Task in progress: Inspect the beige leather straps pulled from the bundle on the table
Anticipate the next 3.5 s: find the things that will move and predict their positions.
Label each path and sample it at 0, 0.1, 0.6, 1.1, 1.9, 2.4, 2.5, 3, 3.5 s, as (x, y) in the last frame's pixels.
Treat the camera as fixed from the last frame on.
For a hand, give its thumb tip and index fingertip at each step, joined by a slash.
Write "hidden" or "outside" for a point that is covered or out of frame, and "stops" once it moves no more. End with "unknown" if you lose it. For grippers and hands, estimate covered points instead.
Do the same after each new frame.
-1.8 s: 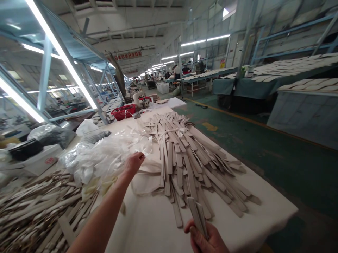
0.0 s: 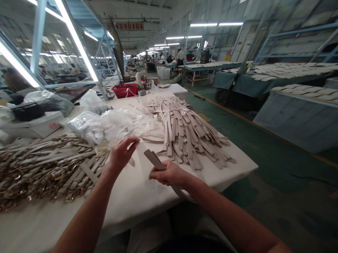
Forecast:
beige leather strap: (165, 173) (165, 172) (176, 175) (178, 176) (174, 152) (171, 183) (169, 183) (171, 182) (176, 190)
clear plastic sleeve: (145, 158) (146, 156) (144, 144) (158, 162) (152, 157) (150, 154) (150, 154) (154, 157) (158, 161)
left hand: (136, 142)/(138, 142) (135, 141)/(138, 141) (133, 137)/(132, 135) (155, 222)/(154, 230) unknown
right hand: (149, 177)/(153, 178) (150, 178)/(152, 179) (157, 163)/(159, 163) (159, 161)/(161, 162) (167, 155)/(167, 161) (162, 187)/(165, 198) (162, 188)/(166, 199) (163, 189)/(167, 199) (177, 193)/(169, 204)

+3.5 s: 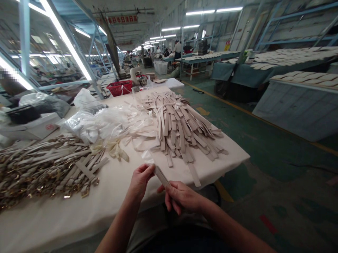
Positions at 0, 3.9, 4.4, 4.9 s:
beige leather strap: (166, 183) (207, 230) (192, 215) (177, 242)
clear plastic sleeve: (147, 156) (179, 198) (174, 193) (177, 242)
left hand: (154, 166)/(154, 167) (220, 246)/(218, 235) (185, 201)/(189, 188) (132, 155)/(134, 149)

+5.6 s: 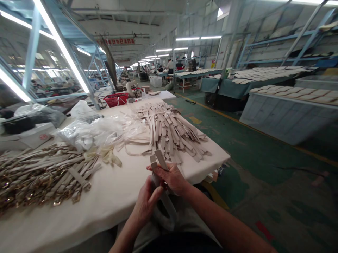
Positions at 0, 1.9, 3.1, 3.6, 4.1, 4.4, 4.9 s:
beige leather strap: (163, 164) (146, 181) (158, 162) (170, 162) (170, 162) (170, 163) (150, 165)
beige leather strap: hidden hidden (166, 164) (174, 163) (174, 164) (174, 164) (155, 165)
clear plastic sleeve: hidden hidden hidden hidden (133, 132) (130, 133) (122, 150)
right hand: (154, 167)/(149, 169) (132, 172)/(134, 176) (157, 163)/(157, 170) (168, 162)/(165, 167) unknown

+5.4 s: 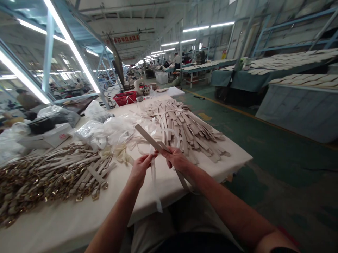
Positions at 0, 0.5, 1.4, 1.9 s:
beige leather strap: (168, 156) (165, 149) (165, 149) (191, 177)
beige leather strap: (178, 172) (175, 169) (173, 171) (202, 179)
clear plastic sleeve: (153, 163) (157, 159) (155, 157) (153, 150)
left hand: (154, 154)/(156, 155) (163, 172)/(161, 163) (167, 191)/(167, 196) (149, 162)/(148, 167)
right hand: (159, 150)/(154, 153) (152, 143)/(152, 148) (149, 136)/(149, 141) (191, 176)/(185, 180)

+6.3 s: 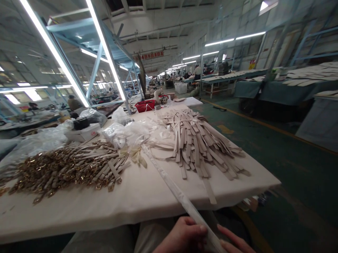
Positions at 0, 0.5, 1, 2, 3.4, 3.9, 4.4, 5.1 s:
beige leather strap: (196, 218) (201, 214) (169, 213) (177, 183) hidden hidden hidden hidden
beige leather strap: hidden hidden hidden (200, 189) (193, 185) (189, 185) (187, 183) (197, 179)
clear plastic sleeve: (173, 188) (183, 195) (169, 213) (177, 183) hidden hidden hidden hidden
clear plastic sleeve: hidden hidden hidden hidden hidden hidden (161, 135) (151, 138)
left hand: (205, 228)/(207, 237) (189, 196)/(197, 194) (161, 153)/(162, 151) (173, 199)/(174, 209) unknown

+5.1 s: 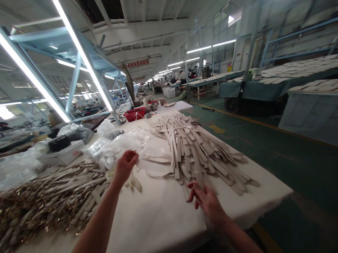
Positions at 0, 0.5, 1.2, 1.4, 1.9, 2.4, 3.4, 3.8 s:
beige leather strap: (203, 204) (194, 212) (187, 220) (190, 212) (190, 208) (189, 205) (201, 215) (199, 214)
clear plastic sleeve: (143, 156) (150, 181) (157, 209) (162, 186) (163, 180) (164, 187) (173, 178) (169, 179)
left hand: (138, 156)/(135, 157) (139, 176)/(140, 175) (142, 157)/(141, 158) (151, 173)/(155, 187) (156, 209)/(158, 198) (170, 226)/(171, 223) (183, 213)/(182, 212) (181, 211)/(180, 213)
right hand: (192, 183)/(186, 187) (158, 193)/(161, 192) (160, 208)/(163, 208) (163, 193)/(166, 194) (164, 184)/(167, 186) (163, 181)/(166, 183) (169, 195)/(174, 198) (170, 186)/(172, 194)

